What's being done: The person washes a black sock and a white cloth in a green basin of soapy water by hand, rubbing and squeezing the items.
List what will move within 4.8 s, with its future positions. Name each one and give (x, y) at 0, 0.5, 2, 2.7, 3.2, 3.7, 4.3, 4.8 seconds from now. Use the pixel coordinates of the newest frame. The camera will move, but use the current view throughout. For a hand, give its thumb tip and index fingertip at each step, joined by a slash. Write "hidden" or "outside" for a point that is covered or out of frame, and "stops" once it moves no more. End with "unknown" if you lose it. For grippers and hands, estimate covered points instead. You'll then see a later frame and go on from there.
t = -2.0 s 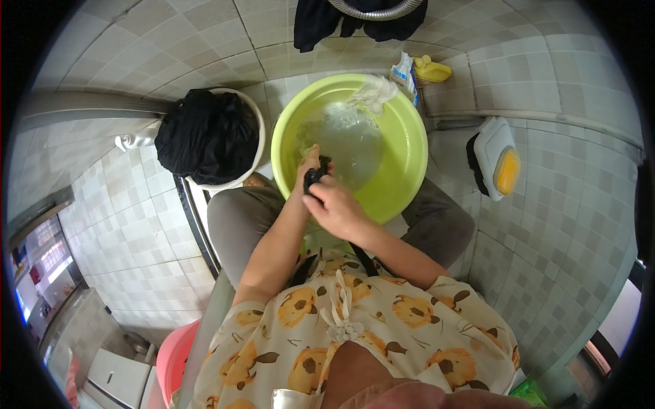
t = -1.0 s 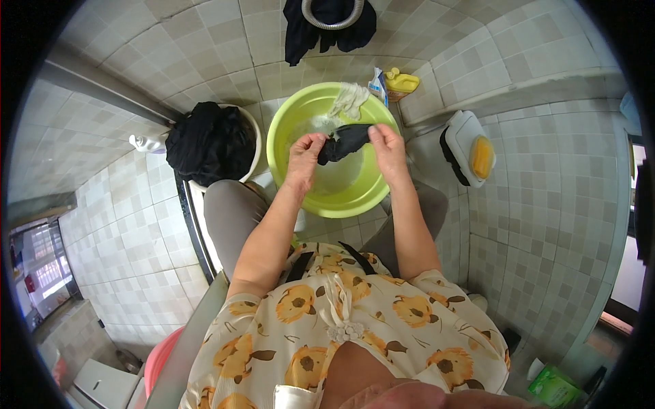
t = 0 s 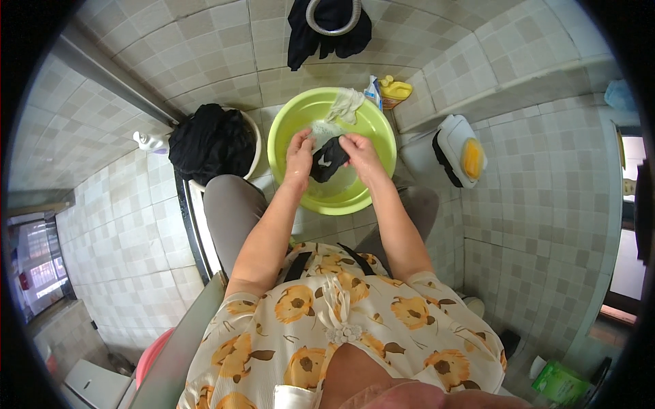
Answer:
black sock: (329, 160) (334, 166) (334, 160) (293, 164) (329, 158) (330, 152) (329, 176) (326, 161)
left hand: (313, 140)/(312, 127) (320, 144)/(327, 148) (329, 136)/(340, 141) (315, 156)/(323, 164) (308, 149)/(315, 151) (317, 144)/(320, 143) (318, 153)/(328, 157) (309, 155)/(312, 157)
right hand: (337, 143)/(334, 149) (328, 140)/(332, 156) (353, 138)/(339, 144) (305, 154)/(308, 164) (346, 132)/(338, 145) (336, 141)/(333, 143) (319, 144)/(323, 151) (327, 145)/(327, 155)

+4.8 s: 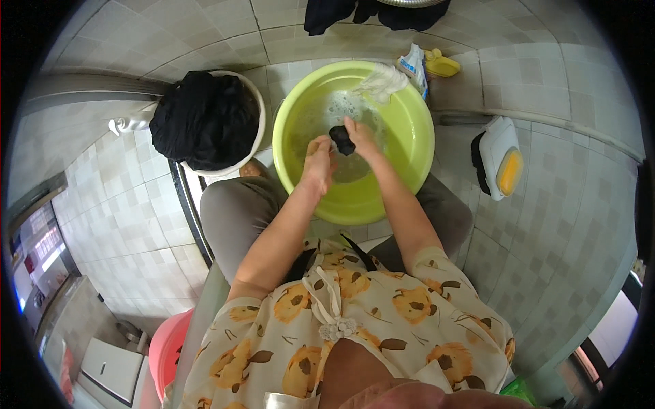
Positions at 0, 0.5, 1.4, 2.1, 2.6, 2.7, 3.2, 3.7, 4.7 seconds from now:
black sock: (342, 140) (349, 150) (333, 139) (334, 149) (343, 167) (351, 161) (357, 158) (369, 164) (373, 176)
left hand: (323, 141)/(325, 141) (322, 140)/(321, 137) (319, 137)/(313, 136) (321, 141)/(316, 141) (335, 142)/(342, 143) (339, 140)/(345, 139) (336, 142)/(333, 116) (340, 140)/(340, 126) (374, 156)/(382, 160)
right hand: (344, 122)/(343, 131) (358, 142)/(359, 138) (352, 134)/(351, 139) (335, 151)/(337, 145) (348, 137)/(347, 141) (362, 139)/(356, 139) (377, 174)/(374, 159) (414, 160)/(405, 152) (419, 152)/(399, 143)

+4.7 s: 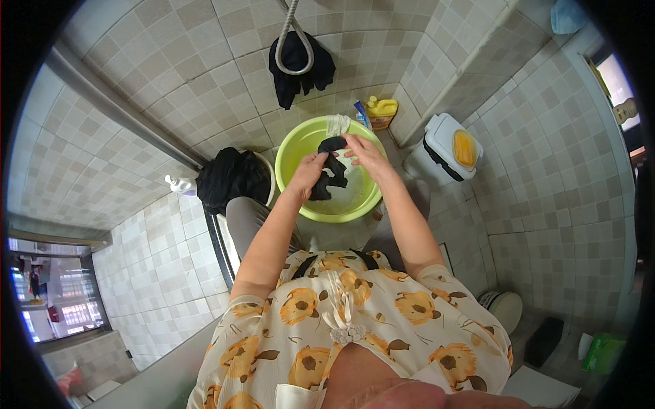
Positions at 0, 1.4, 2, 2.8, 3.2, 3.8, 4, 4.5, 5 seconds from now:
black sock: (332, 168) (343, 165) (340, 175) (324, 182) (340, 172) (323, 187) (326, 183) (322, 189) (330, 195)
left hand: (326, 153)/(335, 158) (338, 177)/(331, 162) (341, 178)/(335, 166) (320, 148)/(323, 148) (334, 185)/(328, 164) (322, 164)/(327, 173) (320, 167)/(324, 174) (327, 191)/(326, 185) (327, 190)/(329, 189)
right hand: (347, 138)/(341, 144) (354, 153)/(349, 155) (344, 162)/(341, 162) (337, 181)/(335, 182) (343, 159)/(342, 165) (332, 168)/(343, 170) (331, 175)/(338, 172) (334, 181)/(330, 172) (343, 193)/(345, 183)

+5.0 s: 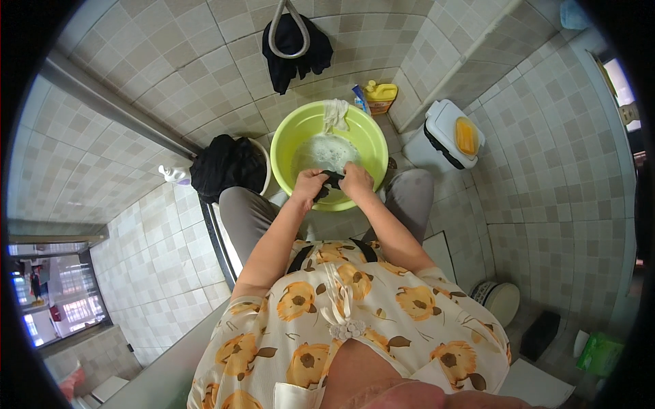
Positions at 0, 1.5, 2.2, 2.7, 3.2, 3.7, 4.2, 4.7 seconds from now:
black sock: (330, 182) (321, 177) (322, 174) (325, 161) (341, 154) (322, 160) (338, 167) (344, 175)
left hand: (326, 177)/(328, 176) (318, 171)/(321, 168) (317, 162)/(321, 159) (312, 147)/(331, 147) (302, 143)/(311, 146) (301, 135)/(308, 133) (316, 156)/(315, 154) (334, 157)/(336, 159)
right hand: (342, 180)/(345, 169) (334, 176)/(333, 165) (332, 157)/(329, 155) (348, 140)/(341, 142) (390, 120)/(385, 123) (333, 169)/(326, 162) (340, 147)/(339, 155) (339, 148)/(342, 155)

